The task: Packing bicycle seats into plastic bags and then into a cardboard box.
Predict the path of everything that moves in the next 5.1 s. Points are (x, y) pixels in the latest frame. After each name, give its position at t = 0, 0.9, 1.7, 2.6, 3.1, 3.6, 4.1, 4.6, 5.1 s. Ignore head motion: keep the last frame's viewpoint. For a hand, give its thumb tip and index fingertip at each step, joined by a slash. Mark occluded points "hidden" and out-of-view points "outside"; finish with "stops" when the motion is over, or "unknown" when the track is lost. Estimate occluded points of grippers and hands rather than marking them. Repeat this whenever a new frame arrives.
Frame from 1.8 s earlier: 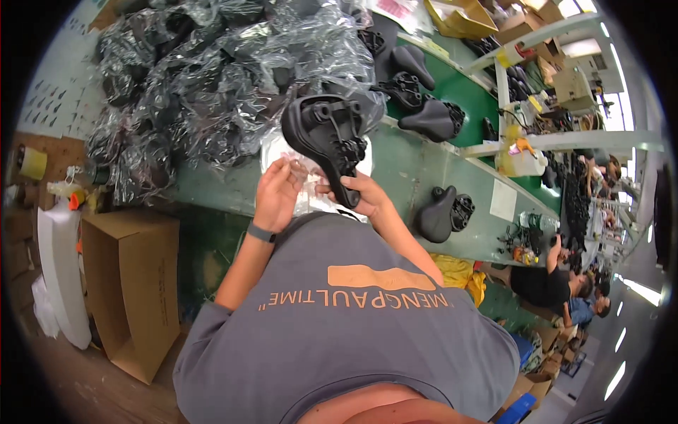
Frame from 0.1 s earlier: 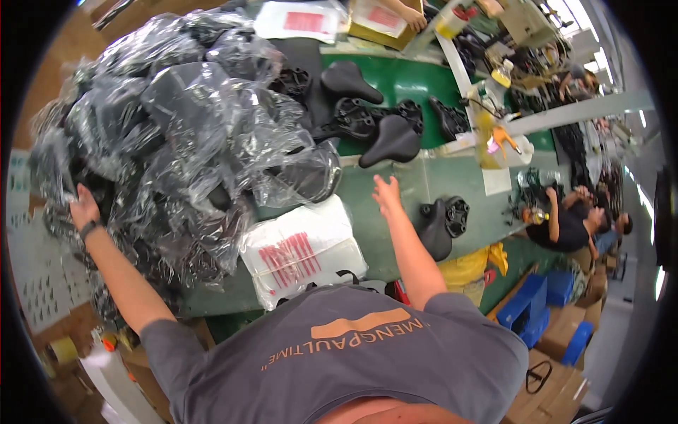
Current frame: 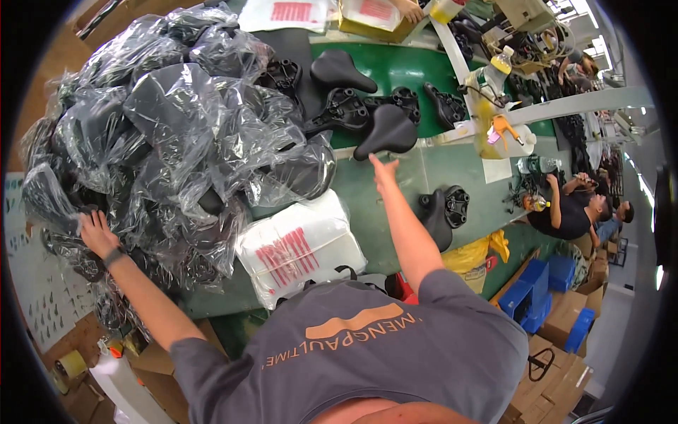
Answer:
black bicycle seat: (388, 131) (383, 251) (375, 241) (323, 270) (295, 294) (276, 276) (100, 283) (59, 222) hidden
clear plastic bag: hidden hidden (290, 255) (277, 329) (273, 349) (227, 344) (107, 289) (59, 222) hidden
black bicycle seat: (435, 225) (435, 225) (435, 225) (435, 225) (435, 225) (435, 225) (435, 225) (435, 225) (419, 212)
left hand: (82, 214)/(84, 214) (319, 217)/(310, 219) (285, 232)/(293, 232) (250, 319)/(259, 317) (251, 326)/(264, 321) (237, 333)/(234, 328) (147, 289)/(131, 269) (94, 247)/(88, 241) (319, 220)/(308, 222)
right hand: (369, 157)/(399, 159) (401, 255)/(384, 265) (380, 268)/(374, 258) (351, 309)/(337, 284) (330, 326)/(303, 307) (305, 289)/(288, 254) (223, 332)/(171, 305) (401, 212)/(422, 197) (410, 196)/(435, 183)

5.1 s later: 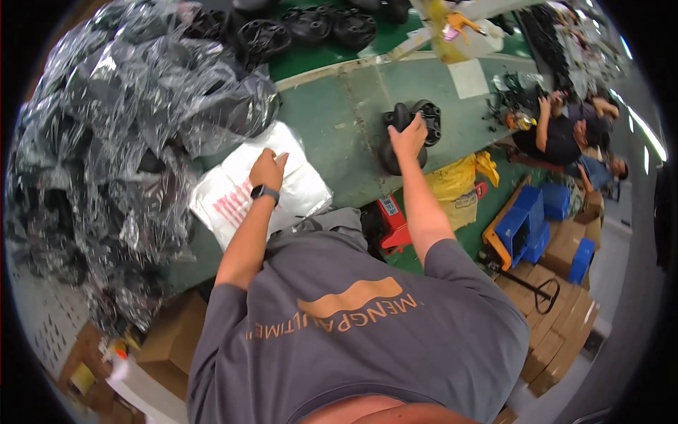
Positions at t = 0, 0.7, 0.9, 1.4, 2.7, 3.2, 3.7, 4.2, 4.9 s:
black bicycle seat: (400, 143) (371, 180) (368, 190) (223, 204) (81, 173) hidden hidden hidden hidden
clear plastic bag: (260, 180) (264, 178) (251, 173) (227, 243) (116, 171) hidden hidden hidden hidden
black bicycle seat: (426, 122) (426, 122) (426, 122) (426, 122) (426, 122) (426, 122) (419, 122) (406, 145) (364, 199)
clear plastic bag: hidden hidden hidden hidden hidden (234, 205) (263, 186) (246, 206) (249, 194)
left hand: (285, 155)/(274, 158) (272, 159)/(277, 162) (254, 164)/(260, 164) (247, 236)/(246, 225) (115, 205)/(105, 187) (32, 144)/(33, 145) (246, 189)/(246, 176) (274, 210)/(270, 187) (256, 223)/(257, 220)
right hand: (391, 126)/(419, 112) (389, 197)/(404, 187) (373, 212)/(375, 209) (273, 246)/(256, 225) (240, 211)/(237, 207) (299, 215)/(281, 191) (403, 107)/(425, 99) (389, 144)/(388, 124) (368, 215)/(364, 211)

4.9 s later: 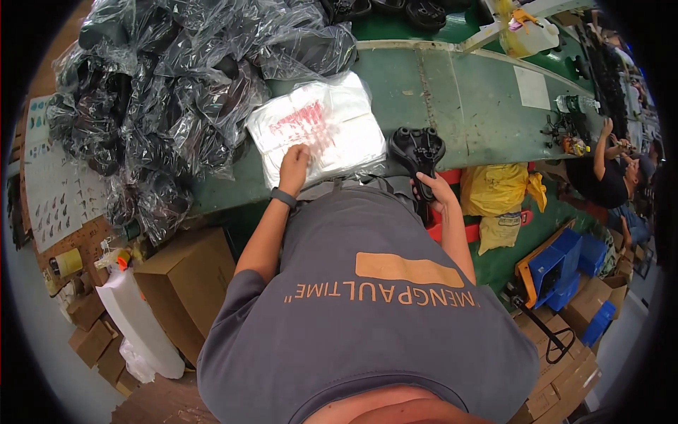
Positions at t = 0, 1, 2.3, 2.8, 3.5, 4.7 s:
black bicycle seat: (418, 157) (292, 126) (307, 115) (183, 24) (159, 66) hidden
clear plastic bag: (307, 129) (287, 158) (305, 106) (217, 28) (162, 76) hidden
left hand: (307, 151)/(309, 151) (260, 176)/(251, 157) (322, 164)/(325, 171) (187, 63)/(187, 54) (184, 84)/(174, 98) (433, 136)/(448, 124)
right hand: (419, 176)/(415, 174) (341, 155)/(318, 137) (353, 154)/(364, 104) (290, 135)/(277, 97) (366, 168)/(364, 143) (448, 187)/(452, 183)

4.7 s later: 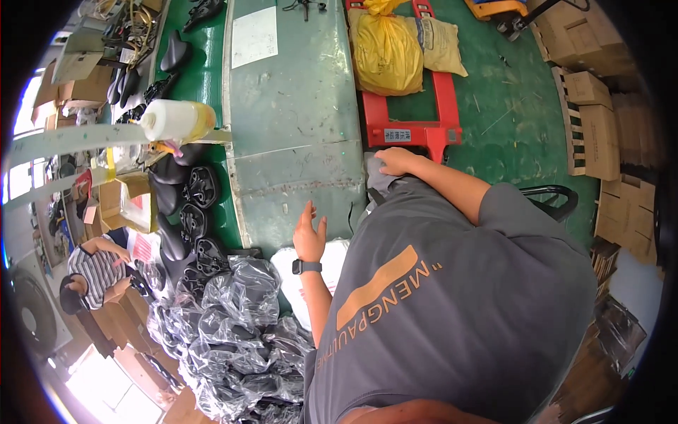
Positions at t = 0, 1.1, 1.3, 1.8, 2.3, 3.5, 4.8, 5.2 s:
red pallet jack: (411, 134) (417, 140) (419, 140) (435, 136) (415, 92) hidden hidden hidden
black bicycle seat: hidden hidden hidden hidden (97, 81) (123, 127) (168, 86) (168, 86)
black bicycle seat: hidden hidden hidden hidden (126, 85) (126, 85) (136, 101) (147, 113)
black bicycle seat: hidden hidden hidden hidden (95, 52) hidden hidden (127, 102)
left hand: (323, 218)/(309, 201) (332, 245)/(325, 230) (338, 238)/(330, 225) (321, 234)/(311, 222) (100, 126)/(67, 159) (52, 145)/(64, 162) unknown
right hand: (381, 170)/(377, 159) (501, 189)/(503, 183) (505, 171)/(507, 169) (532, 184)/(534, 180) (348, 85)/(339, 73) (128, 131)/(120, 126) (120, 86)/(121, 79) (144, 89)/(141, 93)

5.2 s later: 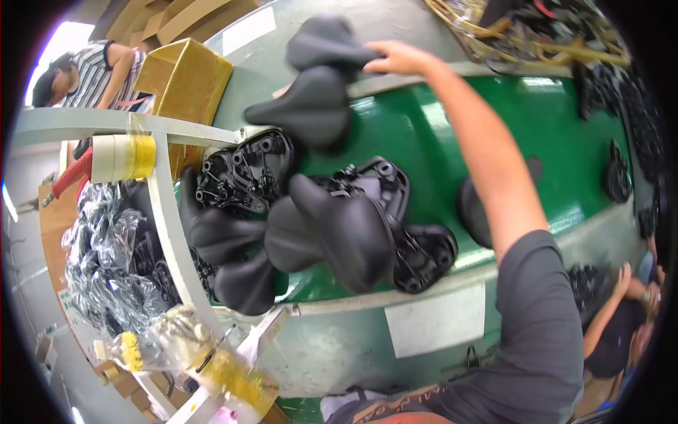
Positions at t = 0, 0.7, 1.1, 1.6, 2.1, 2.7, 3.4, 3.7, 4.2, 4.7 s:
black bicycle seat: hidden hidden hidden outside (195, 390) outside (197, 387) (192, 408) hidden hidden
clear plastic bag: hidden hidden hidden outside (198, 392) outside (198, 388) (192, 408) hidden hidden
black bicycle seat: (309, 107) (335, 125) (335, 125) hidden hidden hidden hidden hidden hidden hidden
black bicycle seat: (326, 46) (427, 137) (427, 137) hidden hidden hidden hidden hidden hidden hidden
black bicycle seat: (479, 210) (466, 203) (464, 203) (464, 203) hidden hidden hidden hidden hidden hidden
right hand: (366, 70)/(362, 56) (466, 178)/(499, 166) (348, 341)/(364, 321) (315, 402)/(313, 387) (249, 406)/(249, 394) (208, 418)/(208, 407) (208, 366)/(201, 356) (225, 398)/(222, 390) (245, 368)/(240, 360) (254, 376)/(250, 369)

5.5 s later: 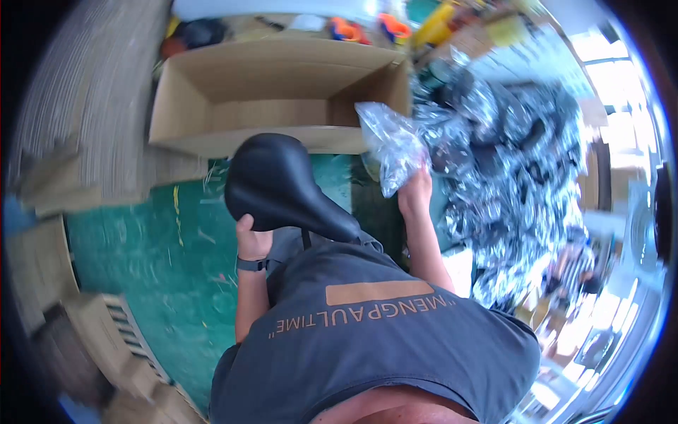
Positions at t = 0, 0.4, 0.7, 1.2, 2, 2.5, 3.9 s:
black bicycle seat: (281, 189) (414, 128) (452, 123) (493, 182) (510, 163) (516, 98) (248, 121)
clear plastic bag: (391, 143) (451, 165) (382, 110) (437, 118) (498, 127) (489, 98) (256, 138)
black bicycle seat in clear bag: hidden hidden hidden hidden hidden (531, 161) (306, 130)
left hand: (252, 216)/(256, 187) (394, 133)/(382, 108) (408, 140)/(422, 102) (417, 105)/(429, 103) (497, 133)/(495, 129) (492, 131)/(483, 119) (242, 144)/(239, 145)
right hand: (400, 164)/(398, 157) (393, 194)/(429, 153) (457, 157)/(429, 134) (477, 214)/(467, 190) (492, 197)/(509, 170) (531, 162)/(536, 160) (305, 122)/(306, 122)

